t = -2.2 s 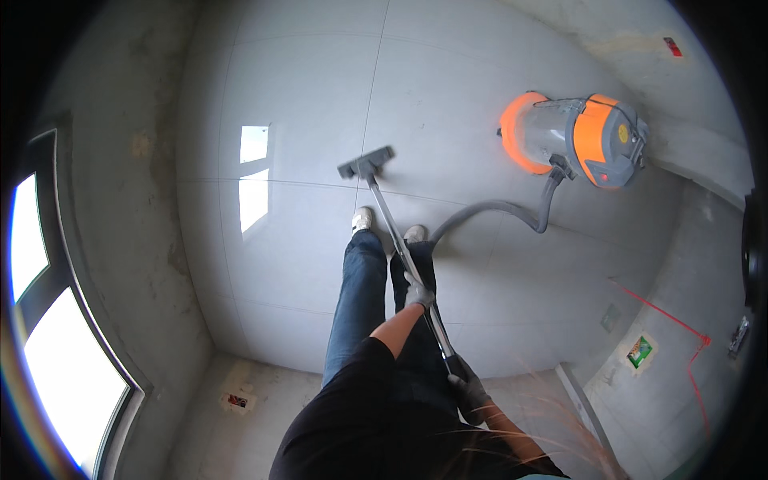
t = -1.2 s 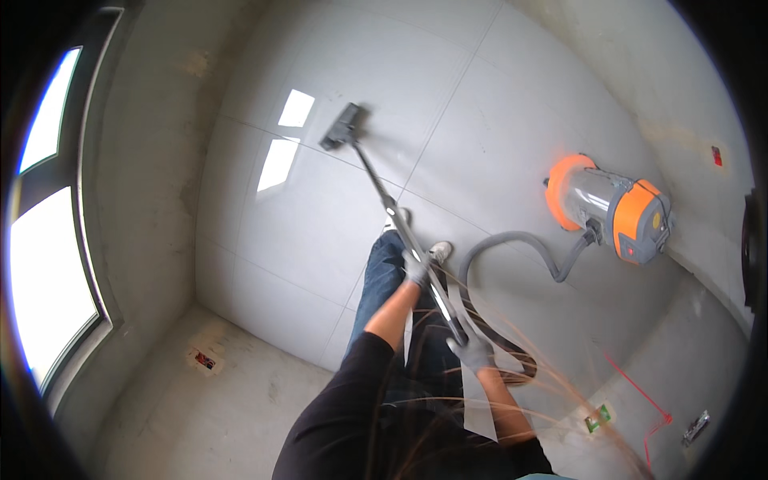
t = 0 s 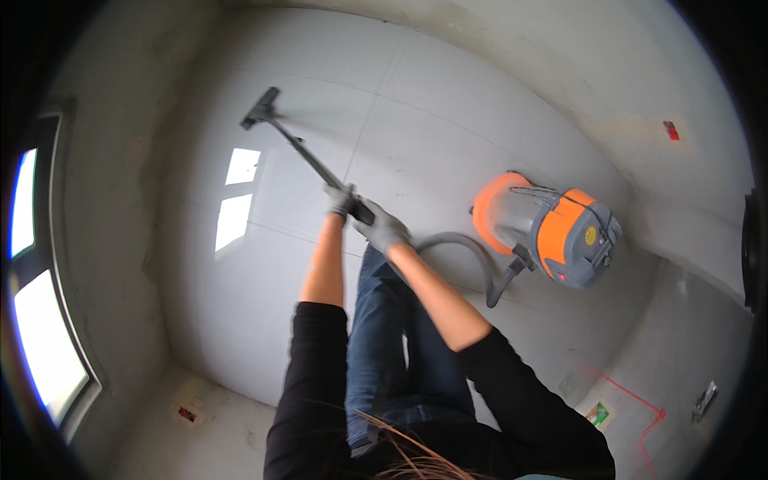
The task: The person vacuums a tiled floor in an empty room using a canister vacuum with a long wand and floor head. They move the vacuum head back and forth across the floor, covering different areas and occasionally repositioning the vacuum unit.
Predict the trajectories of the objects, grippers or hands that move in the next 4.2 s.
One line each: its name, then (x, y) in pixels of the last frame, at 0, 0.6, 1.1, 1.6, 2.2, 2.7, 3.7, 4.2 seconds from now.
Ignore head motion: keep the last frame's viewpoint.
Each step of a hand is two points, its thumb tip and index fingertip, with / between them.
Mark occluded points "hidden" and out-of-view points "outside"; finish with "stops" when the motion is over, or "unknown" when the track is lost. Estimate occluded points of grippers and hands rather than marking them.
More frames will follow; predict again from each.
metal vacuum wand with floor head and hose: (305, 154) (419, 246) (406, 238) (383, 217) (377, 212) (383, 206) (451, 207) (386, 170)
orange and gray vacuum canister: (546, 229) (546, 229) (542, 225) (541, 221) (574, 263) stops
left hand: (352, 185)/(331, 183) (448, 294)/(432, 281) (408, 271)/(404, 273) (384, 238)/(383, 241) (392, 228)/(390, 230) (413, 230)/(406, 233) (484, 224)/(482, 226) (418, 182)/(411, 186)
right hand: (356, 225)/(368, 202) (494, 356)/(509, 337) (575, 247)/(591, 242) (581, 245)/(589, 240) (493, 254)/(500, 243) (432, 267)/(438, 247) (511, 257)/(513, 241) (438, 214)/(439, 196)

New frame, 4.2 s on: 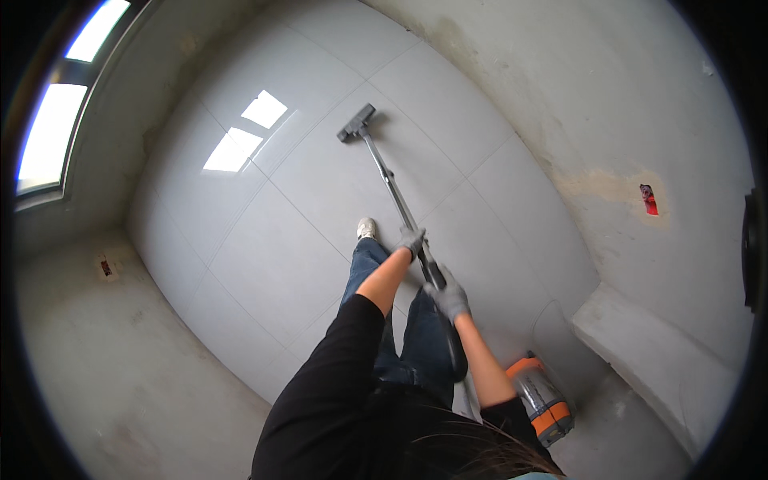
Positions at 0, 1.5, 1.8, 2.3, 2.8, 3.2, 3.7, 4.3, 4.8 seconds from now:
metal vacuum wand with floor head and hose: (395, 192) (445, 321) (461, 302) (449, 297) (447, 281) (452, 273) (463, 273) (444, 132) (484, 189)
left hand: (426, 230)/(415, 229) (447, 356)/(448, 344) (458, 335)/(450, 321) (444, 336)/(434, 322) (438, 335)/(427, 318) (453, 310)/(438, 297) (459, 306)/(458, 309) (452, 167)/(450, 174) (481, 245)/(471, 239)
right hand: (426, 288)/(442, 264) (454, 428)/(467, 411) (448, 395)/(459, 379) (426, 374)/(438, 362) (431, 373)/(444, 359) (447, 358)/(448, 348) (462, 362)/(468, 348) (460, 197)/(473, 188) (492, 282)/(506, 276)

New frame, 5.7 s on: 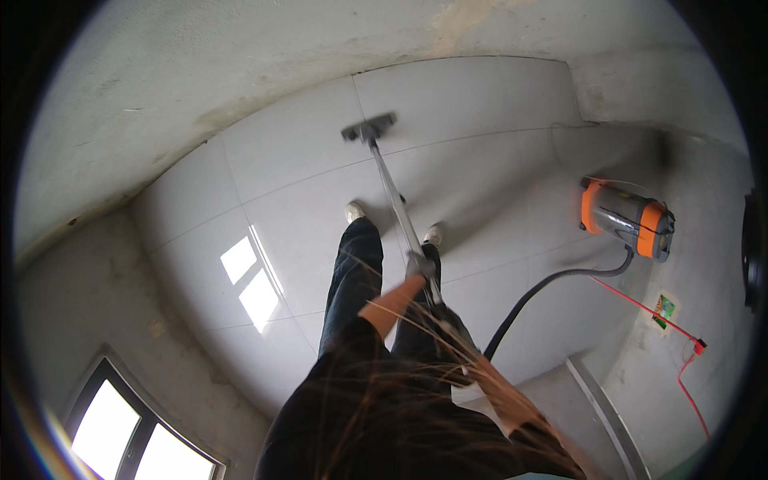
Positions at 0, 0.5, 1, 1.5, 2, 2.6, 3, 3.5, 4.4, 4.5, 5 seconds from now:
metal vacuum wand with floor head and hose: (401, 214) (394, 202) (378, 160) (428, 245) (383, 198) (411, 234) (326, 190) (466, 226) (457, 222) (472, 230) (360, 191)
left hand: (434, 258)/(411, 253) (420, 248)/(405, 244) (405, 204)/(392, 203) (466, 298)/(452, 296) (427, 233)/(414, 235) (469, 268)/(458, 272) (379, 210)/(366, 215) (513, 259)/(498, 261) (508, 258)/(487, 256) (527, 263)/(509, 264) (412, 177)/(409, 186)
right hand: (440, 324)/(438, 310) (429, 302)/(424, 315) (407, 260)/(412, 256) (472, 361)/(481, 332) (440, 302)/(446, 268) (486, 334)/(488, 299) (408, 267)/(398, 234) (546, 313)/(547, 288) (536, 315)/(536, 292) (555, 317)/(555, 292) (464, 214)/(444, 188)

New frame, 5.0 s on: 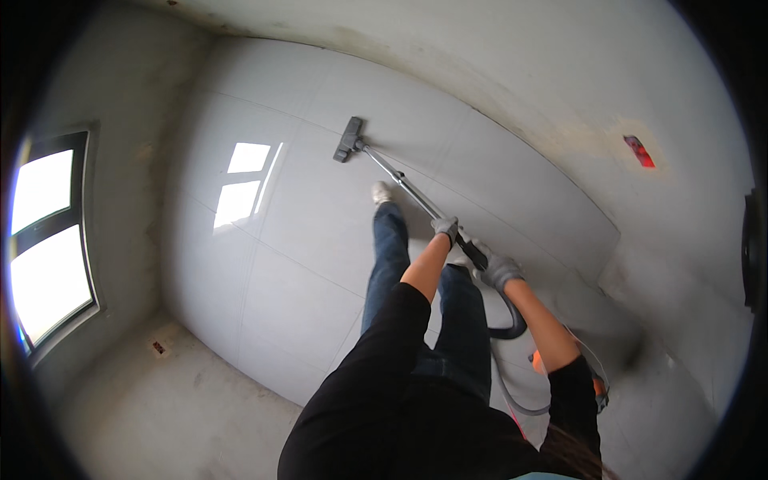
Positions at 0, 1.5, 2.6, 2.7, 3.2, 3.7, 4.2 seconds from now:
metal vacuum wand with floor head and hose: (412, 192) (368, 90) (466, 133) (480, 146) (482, 227) (465, 202) (441, 190)
left hand: (454, 216)/(444, 220) (422, 117)/(397, 126) (511, 174)/(495, 176) (525, 195)/(514, 194) (498, 295)/(497, 290) (473, 234)/(461, 221) (439, 215)/(428, 200)
right hand: (475, 273)/(476, 244) (439, 135)/(448, 118) (546, 210)/(550, 191) (555, 233)/(561, 215) (514, 342)/(513, 333) (459, 282)/(459, 287) (422, 261)/(418, 268)

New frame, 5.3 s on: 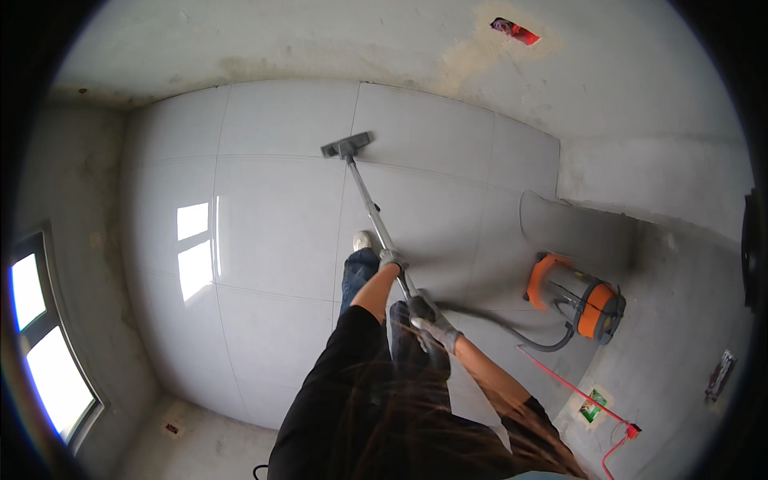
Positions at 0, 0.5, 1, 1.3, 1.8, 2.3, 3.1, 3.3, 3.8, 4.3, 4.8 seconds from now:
metal vacuum wand with floor head and hose: (380, 228) (407, 294) (346, 233) (344, 314) (341, 223) (345, 285) (340, 248) (347, 293) (361, 359) (328, 245) (368, 335)
left hand: (402, 268)/(394, 261) (429, 322)/(414, 312) (353, 279)/(340, 258) (358, 364)/(342, 343) (346, 263)/(338, 254) (358, 337)/(350, 332) (349, 295)/(329, 274) (352, 331)/(338, 316) (374, 395)/(360, 384) (342, 272)/(327, 258) (388, 350)/(361, 337)
right hand: (411, 323)/(420, 299) (440, 383)/(448, 362) (343, 321)/(357, 306) (349, 414)/(359, 401) (343, 298)/(349, 289) (354, 376)/(353, 373) (338, 341)/(342, 333) (353, 391)/(361, 376) (379, 448)/(381, 436) (333, 308)/(341, 298) (392, 421)/(398, 407)

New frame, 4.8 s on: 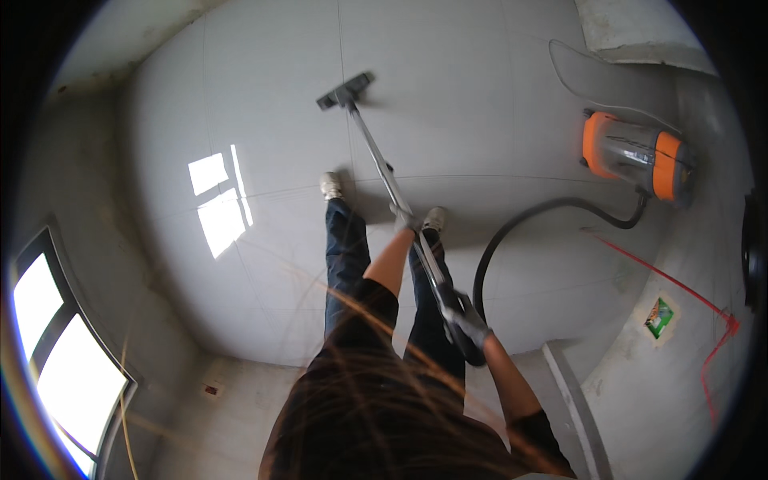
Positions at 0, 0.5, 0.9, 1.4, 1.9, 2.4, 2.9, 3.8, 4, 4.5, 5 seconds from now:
metal vacuum wand with floor head and hose: (394, 190) (440, 220) (396, 215) (408, 217) (210, 227) (343, 184) (276, 165) (311, 122) (225, 105) (332, 74) (434, 115)
left hand: (427, 216)/(389, 206) (480, 240)/(460, 236) (428, 227)/(418, 228) (461, 224)/(448, 228) (244, 215)/(249, 219) (394, 183)/(392, 189) (325, 158)/(325, 161) (357, 123)/(339, 135) (275, 95)/(255, 113) (407, 75)/(372, 94) (504, 151)/(462, 141)
right hand: (444, 312)/(450, 292) (530, 328)/(531, 300) (482, 308)/(484, 279) (529, 300)/(521, 263) (242, 249)/(241, 226) (448, 268)/(449, 232) (336, 198)/(337, 168) (393, 173)/(405, 152) (281, 109)/(291, 98) (424, 84)/(430, 76) (556, 196)/(545, 204)

